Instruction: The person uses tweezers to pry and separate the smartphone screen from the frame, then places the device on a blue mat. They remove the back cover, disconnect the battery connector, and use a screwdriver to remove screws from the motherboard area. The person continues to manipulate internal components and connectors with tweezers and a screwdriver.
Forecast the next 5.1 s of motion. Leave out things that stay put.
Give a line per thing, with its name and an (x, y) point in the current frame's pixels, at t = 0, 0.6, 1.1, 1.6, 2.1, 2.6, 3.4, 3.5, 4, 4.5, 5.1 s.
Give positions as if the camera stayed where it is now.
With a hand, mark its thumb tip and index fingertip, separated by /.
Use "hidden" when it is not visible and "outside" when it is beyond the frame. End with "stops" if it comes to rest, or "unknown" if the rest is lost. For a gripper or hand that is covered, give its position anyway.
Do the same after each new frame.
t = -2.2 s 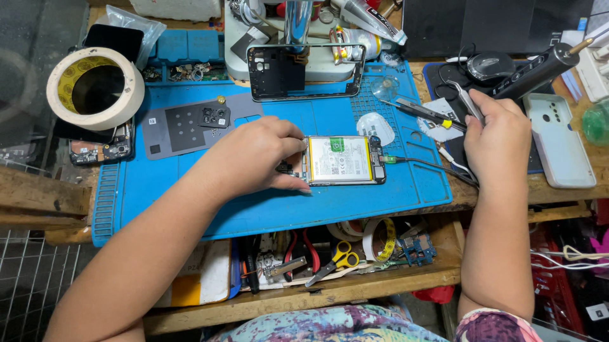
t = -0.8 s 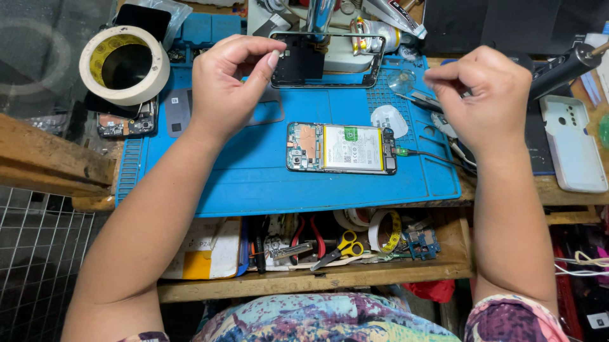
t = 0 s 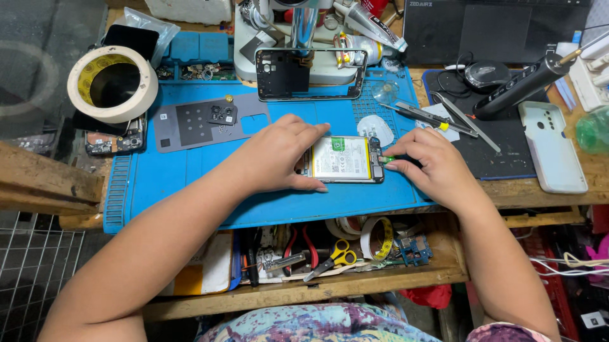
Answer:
phone housing frame: (310, 74) (310, 74) (310, 74) (310, 74) (310, 74) (310, 74) (308, 73) (307, 73) (324, 99) (337, 122) (333, 123)
dark charging cable with green plug: (387, 160) (389, 163) (392, 162) (402, 152) (466, 93) (427, 77) (435, 84) stops
left hand: (321, 193)/(327, 126) (318, 190)/(327, 126) (317, 188)/(326, 126) (319, 188)/(325, 125) (326, 188)/(325, 124) (300, 110)/(293, 110) (247, 70)/(238, 37) (249, 74)/(242, 37) (266, 70)/(263, 48) (298, 162)/(298, 79) (299, 159)/(301, 80)
right hand: (391, 168)/(389, 155) (393, 171)/(391, 159) (392, 172)/(389, 157) (407, 159)/(396, 140) (469, 101)/(470, 89) (438, 79)/(438, 62) (366, 69)/(363, 39) (366, 70)/(362, 43) (390, 110)/(386, 102) (400, 141)/(396, 138) (377, 146)/(371, 133)

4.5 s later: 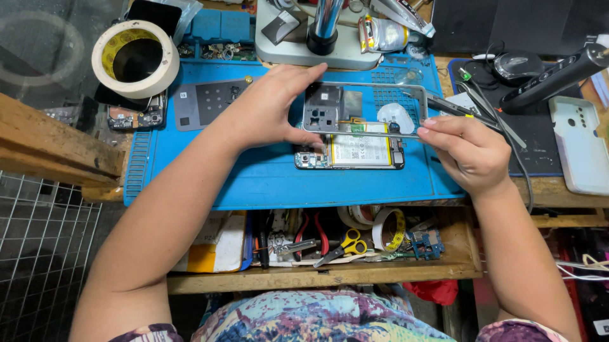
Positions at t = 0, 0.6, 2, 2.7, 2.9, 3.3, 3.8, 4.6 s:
phone housing frame: (364, 110) (362, 111) (341, 145) (331, 148) stops
left hand: (318, 150)/(324, 64) (318, 147)/(327, 65) (309, 188)/(303, 112) (322, 195)/(333, 146) (319, 182)/(325, 146) (319, 182)/(319, 152) (319, 186)/(323, 157) (320, 184)/(324, 160)
right hand: (425, 135)/(422, 131) (402, 139)/(397, 125) (346, 157)/(340, 153) stops

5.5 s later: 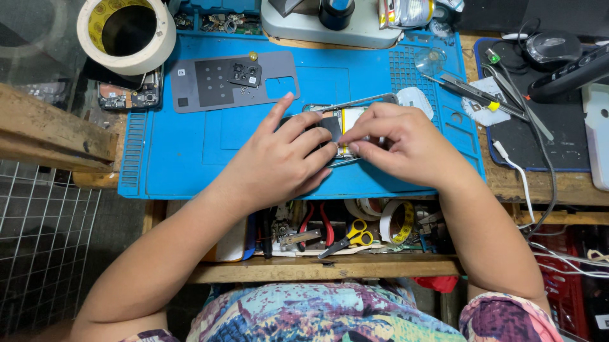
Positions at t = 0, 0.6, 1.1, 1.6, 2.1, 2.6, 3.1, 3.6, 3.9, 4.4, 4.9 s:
opened smartphone with exposed battery: (354, 130) (354, 130) (354, 130) (354, 130) (354, 130) (354, 130) (354, 130) (354, 130) (354, 130) (353, 141) (344, 138)
phone housing frame: (343, 133) (343, 135) (343, 135) (344, 134) (351, 133) (350, 131) (349, 128) (348, 128) (346, 128) (331, 133) (319, 133)
left hand: (327, 171)/(332, 146) (327, 173)/(332, 145) (327, 171)/(330, 147) (324, 173)/(327, 146) (323, 169)/(326, 155) (321, 162)/(325, 148) (321, 160)/(323, 146) (323, 158)/(318, 144) (327, 170)/(317, 122) (298, 168)/(304, 101) (307, 173)/(302, 98)
right hand: (356, 149)/(345, 141) (353, 163)/(338, 148) (354, 163)/(340, 150) (340, 185)/(349, 158) (376, 166)/(375, 109) (378, 172)/(378, 101) (467, 103)/(481, 69) (424, 165)/(425, 120) (408, 172)/(412, 102) (397, 180)/(405, 104) (394, 185)/(403, 123)

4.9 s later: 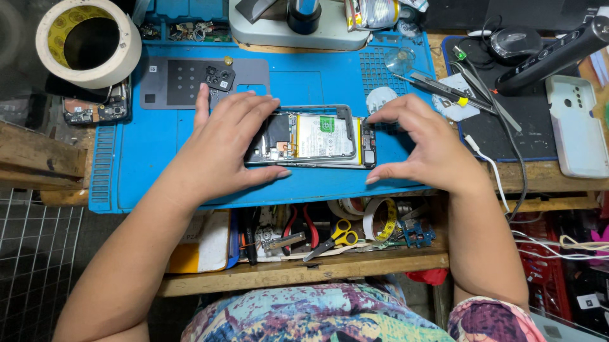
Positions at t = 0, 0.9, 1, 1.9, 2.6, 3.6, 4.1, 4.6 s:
phone housing frame: (293, 136) (291, 137) (292, 138) (293, 137) (291, 139) (282, 143) (292, 138) (288, 136)
slim metal blade tool: (448, 90) (448, 90) (448, 90) (448, 90) (448, 90) (464, 81) (415, 117) (416, 121)
left hand: (284, 176)/(273, 102) (285, 173)/(274, 107) (286, 173)/(274, 106) (286, 172)/(276, 107) (284, 173)/(278, 108) (275, 178)/(275, 108) (336, 174)/(355, 103) (340, 172)/(361, 110)
right hand: (370, 182)/(373, 121) (368, 182)/(366, 122) (367, 182)/(366, 120) (368, 180)/(368, 125) (473, 102)/(474, 93) (446, 78)/(451, 67) (388, 117)/(386, 104) (381, 119)/(384, 110)

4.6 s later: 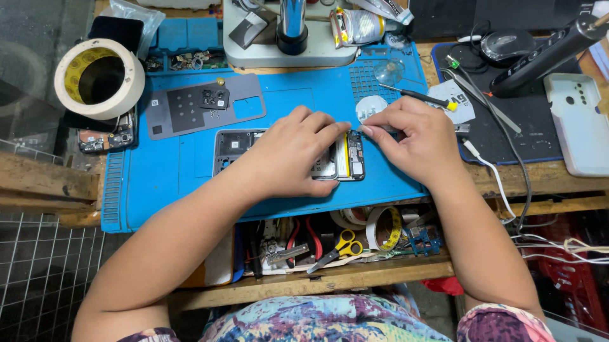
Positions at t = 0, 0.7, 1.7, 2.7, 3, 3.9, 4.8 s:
slim metal blade tool: (400, 131) (394, 134) (394, 134) (396, 134) (395, 130) (407, 148) (406, 153)
small black speaker module: (357, 161) (357, 161) (357, 161) (354, 164) (354, 164) (379, 171) (374, 150)
left hand: (329, 186)/(344, 125) (328, 188)/(341, 134) (328, 189)/(342, 134) (328, 192)/(348, 139) (327, 191)/(359, 140) (327, 191)/(341, 133) (326, 194)/(352, 127)
right hand: (366, 132)/(368, 123) (360, 135)/(360, 127) (363, 136)/(363, 128) (365, 139)/(365, 129) (364, 156)/(366, 118) (382, 179)/(382, 155) (385, 170)/(384, 150)

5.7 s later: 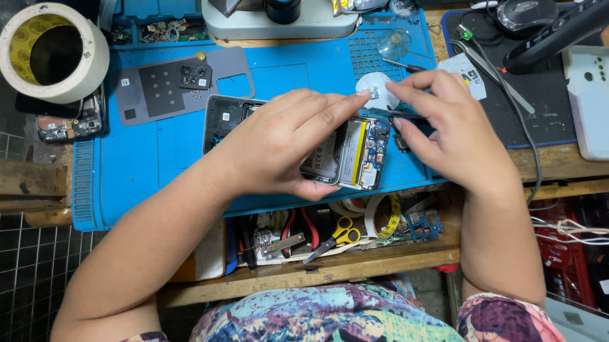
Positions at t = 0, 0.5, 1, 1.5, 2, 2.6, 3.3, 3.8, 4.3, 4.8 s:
opened smartphone with exposed battery: (328, 147) (327, 151) (326, 151) (324, 148) (310, 141) (303, 141) (310, 144) (306, 142) (290, 159) (300, 169)
phone housing frame: (275, 140) (276, 142) (275, 143) (272, 145) (264, 140) (260, 141) (264, 143) (263, 141) (264, 152) (263, 152)
slim metal blade tool: (414, 117) (427, 124) (427, 124) (427, 124) (427, 124) (427, 124) (427, 124) (427, 124) (427, 124) (421, 120)
left hand: (332, 190)/(364, 96) (330, 192)/(365, 98) (330, 194)/(367, 100) (329, 195)/(362, 112) (325, 178)/(347, 106) (321, 178)/(341, 107) (324, 178)/(347, 107) (311, 189)/(344, 103) (278, 206)/(334, 125) (291, 214)/(344, 136)
right hand: (398, 126)/(392, 89) (377, 167)/(376, 155) (380, 170)/(367, 170) (389, 166)/(383, 158) (471, 95)/(477, 90) (608, 61)/(607, 45) (605, 64)/(607, 51) (482, 87)/(485, 79) (428, 106)/(433, 100) (421, 118)/(423, 107)

